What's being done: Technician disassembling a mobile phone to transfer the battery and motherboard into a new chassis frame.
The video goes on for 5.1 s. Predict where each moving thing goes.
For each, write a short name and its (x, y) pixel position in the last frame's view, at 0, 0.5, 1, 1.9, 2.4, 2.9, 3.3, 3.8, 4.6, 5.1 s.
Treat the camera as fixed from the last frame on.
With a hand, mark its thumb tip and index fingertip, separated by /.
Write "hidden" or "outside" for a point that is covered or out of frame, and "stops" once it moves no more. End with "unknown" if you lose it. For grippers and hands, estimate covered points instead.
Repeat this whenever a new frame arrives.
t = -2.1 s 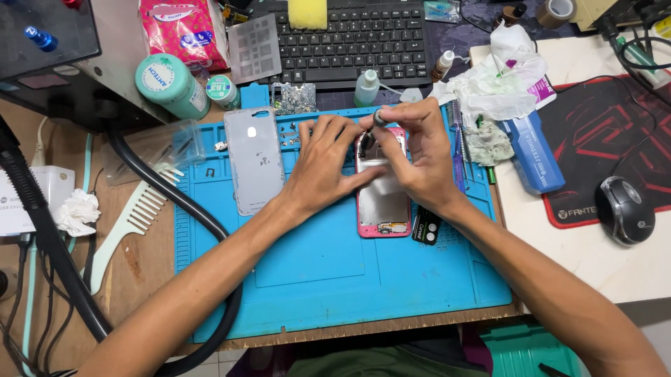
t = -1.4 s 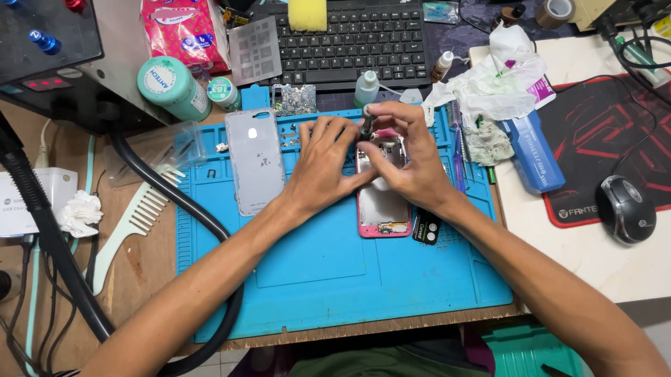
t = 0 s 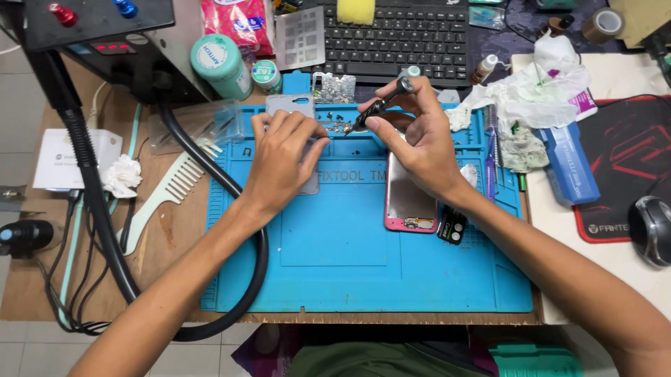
black and silver precision screwdriver: (380, 105) (371, 105) (467, 76) (470, 115) (476, 115) (484, 115) stops
pink-red phone chassis frame: (410, 186) (410, 186) (410, 186) (417, 176) (410, 176) (416, 109) (415, 100) (426, 100) (428, 103) (462, 110)
phone screen and motherboard assembly: hidden hidden hidden hidden hidden (408, 123) (400, 102) (408, 103) (409, 104) (440, 120)
left hand: (326, 139)/(326, 138) (286, 140)/(302, 135) (364, 155)/(371, 139) (450, 177)/(408, 119) (441, 180)/(423, 137) (347, 65)/(394, 110) (439, 97)/(382, 57) (447, 97)/(398, 52) (439, 82)/(397, 45) (453, 99)/(433, 52)
right hand: (370, 118)/(381, 92) (362, 119)/(370, 91) (455, 85)/(471, 66) (466, 133)/(477, 96) (474, 130)/(448, 108) (449, 136)/(455, 119) (416, 159)/(424, 138) (431, 157)/(420, 130) (430, 150)/(421, 130) (475, 122)/(489, 74)

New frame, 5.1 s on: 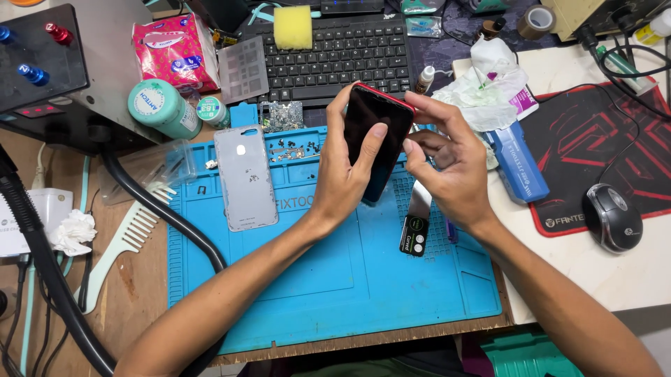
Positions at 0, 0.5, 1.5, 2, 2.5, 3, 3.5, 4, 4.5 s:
pink-red phone chassis frame: (393, 132) (389, 120) (382, 164) (363, 150) (343, 145) (348, 154) (368, 146) (383, 153) (399, 169)
phone screen and motherboard assembly: (373, 143) (379, 139) (366, 176) (360, 165) (337, 162) (338, 162) (347, 150) (358, 157) (375, 172)
left hand: (379, 125)/(355, 79) (410, 155)/(356, 85) (397, 190)/(385, 137) (342, 181)/(351, 126) (316, 167)/(344, 132) (308, 152)/(361, 152) (336, 161)/(307, 90) (366, 179)/(333, 102) (395, 202)/(353, 114)
right hand: (409, 141)/(413, 94) (421, 138)/(414, 114) (400, 181)/(379, 156) (412, 169)/(387, 122) (397, 161)/(377, 147) (383, 192)/(356, 159) (376, 183)/(369, 164) (385, 169)/(378, 170) (409, 150)/(394, 114)

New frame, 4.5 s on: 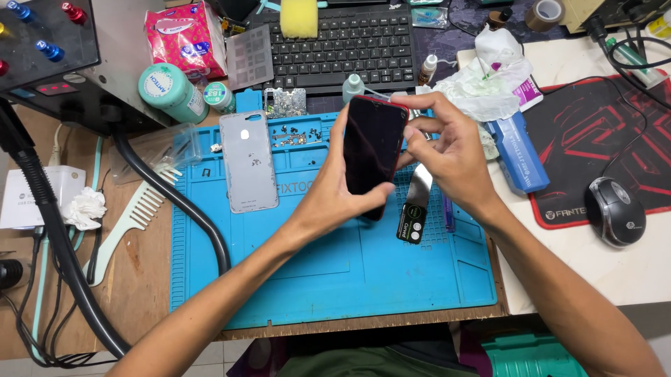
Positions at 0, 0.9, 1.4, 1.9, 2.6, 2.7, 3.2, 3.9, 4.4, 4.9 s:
pink-red phone chassis frame: (396, 152) (356, 141) (358, 143) (362, 140) (376, 135) (379, 133) (335, 147) (340, 163) (340, 163) (382, 147)
phone screen and motherboard assembly: (372, 155) (352, 144) (344, 145) (340, 145) (342, 146) (343, 145) hidden hidden hidden (353, 141)
left hand: (391, 184)/(352, 97) (364, 157)/(329, 72) (356, 154)/(330, 71) (341, 154)/(335, 88) (343, 155)/(345, 88) (343, 155)/(345, 90) (308, 142)/(369, 119) (303, 160)/(385, 135) (313, 158)/(385, 142) (354, 177)/(354, 97)
right hand: (407, 134)/(393, 98) (355, 191)/(357, 111) (357, 190)/(356, 112) (364, 182)/(357, 112) (386, 164)/(367, 110) (390, 161)/(369, 108) (392, 130)/(390, 106) (442, 98)/(436, 90) (437, 102)/(433, 98) (400, 130)/(377, 105)

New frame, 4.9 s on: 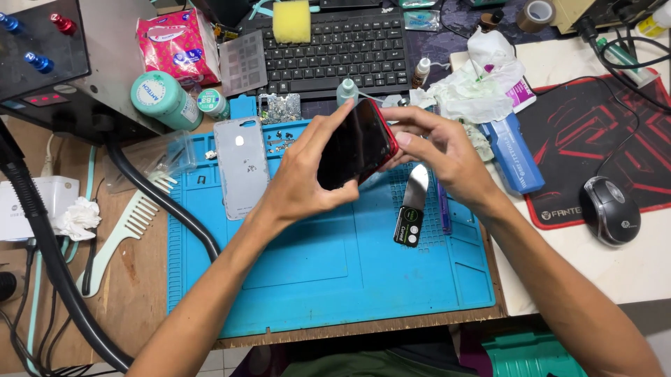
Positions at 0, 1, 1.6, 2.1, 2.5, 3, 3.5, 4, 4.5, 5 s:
pink-red phone chassis frame: (382, 152) (348, 143) (348, 143) (355, 167) (365, 188) (371, 191) (349, 197) stops
phone screen and motherboard assembly: (352, 147) (336, 160) (337, 159) (337, 153) (335, 153) (312, 141) (323, 149) (347, 139) (341, 140) (336, 137)
white phone battery with yellow edges: hidden hidden hidden hidden hidden (311, 158) (326, 161) (351, 152) (345, 153) (343, 151)
left hand: (353, 182)/(352, 102) (342, 177)/(374, 137) (351, 161)/(375, 147) (370, 169)/(393, 169) (348, 161)/(373, 129) (304, 134)/(351, 128) (307, 132)/(361, 146) (321, 114)/(375, 136) (317, 126)/(366, 137) (315, 129)/(362, 132)
right hand: (399, 135)/(375, 110) (399, 148)/(384, 139) (400, 158)/(387, 152) (400, 167)/(390, 163) (409, 139)/(398, 135) (397, 126)/(380, 125) (387, 133)/(372, 118) (363, 169)/(361, 159) (349, 185)/(347, 176) (347, 199)/(336, 203)

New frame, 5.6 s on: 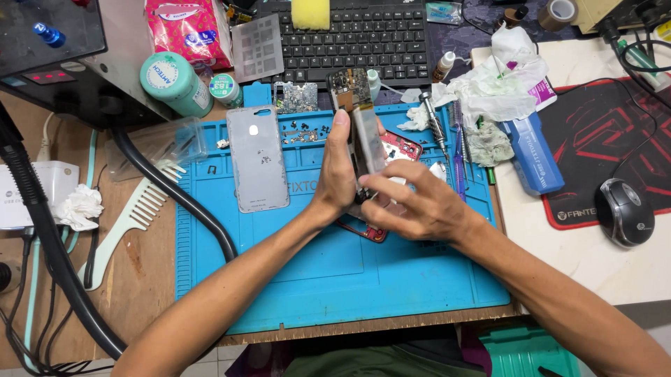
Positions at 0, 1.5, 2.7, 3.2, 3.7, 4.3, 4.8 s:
pink-red phone chassis frame: (384, 184) (384, 184) (384, 184) (388, 197) (391, 194) (365, 195) (369, 197)
phone screen and motherboard assembly: (356, 133) (321, 157) stops
white phone battery with yellow edges: (369, 143) (426, 195) (394, 193) (379, 191) (382, 192) (370, 188) (373, 193)
left hand: (336, 122)/(385, 134) (323, 144)/(298, 103) (347, 171)/(366, 137) (357, 176)/(371, 145) (368, 180)/(367, 144) (359, 180)/(359, 163) (362, 189)/(362, 169)
right hand: (373, 191)/(368, 205) (445, 186)/(419, 186) (412, 190)/(412, 150) (396, 193)/(398, 156) (395, 200)/(401, 161) (393, 190)/(407, 137) (452, 122)/(445, 108)

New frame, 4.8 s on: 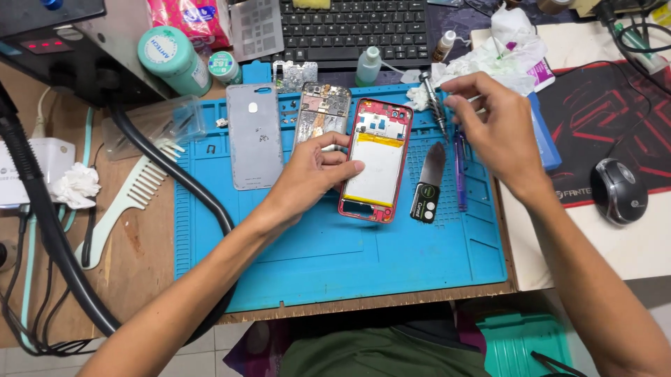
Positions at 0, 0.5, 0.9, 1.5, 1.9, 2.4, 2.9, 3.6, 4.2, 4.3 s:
black and silver precision screwdriver: (433, 101) (441, 99) (417, 97) (283, 127) (273, 139) (298, 118) (321, 117) (436, 93) (445, 90) (443, 92)
pink-red phone chassis frame: (375, 160) (389, 148) (286, 143) (207, 130) (204, 131) (240, 136) (247, 133) (344, 140) (402, 136) (403, 136)
white phone battery with yellow edges: (374, 171) (385, 158) (290, 153) (216, 138) (214, 138) (248, 144) (252, 141) (344, 150) (396, 146) (396, 146)
gray phone back cover: (255, 136) (255, 136) (255, 136) (255, 136) (255, 136) (255, 136) (247, 135) (344, 139) (401, 137) (402, 137)
left hand: (364, 166)/(364, 148) (373, 152)/(365, 139) (273, 153)/(269, 138) (198, 136)/(195, 117) (196, 137)/(194, 118) (237, 140)/(229, 123) (241, 137)/(229, 122) (332, 150)/(323, 106) (385, 144)/(381, 111) (381, 148)/(372, 106)
right hand: (453, 100)/(446, 86) (433, 107)/(443, 80) (397, 112)/(406, 97) (287, 135)/(279, 119) (279, 147)/(275, 132) (297, 125)/(292, 124) (328, 121)/(320, 117) (407, 96)/(409, 101) (421, 98)/(421, 82) (419, 99)/(419, 85)

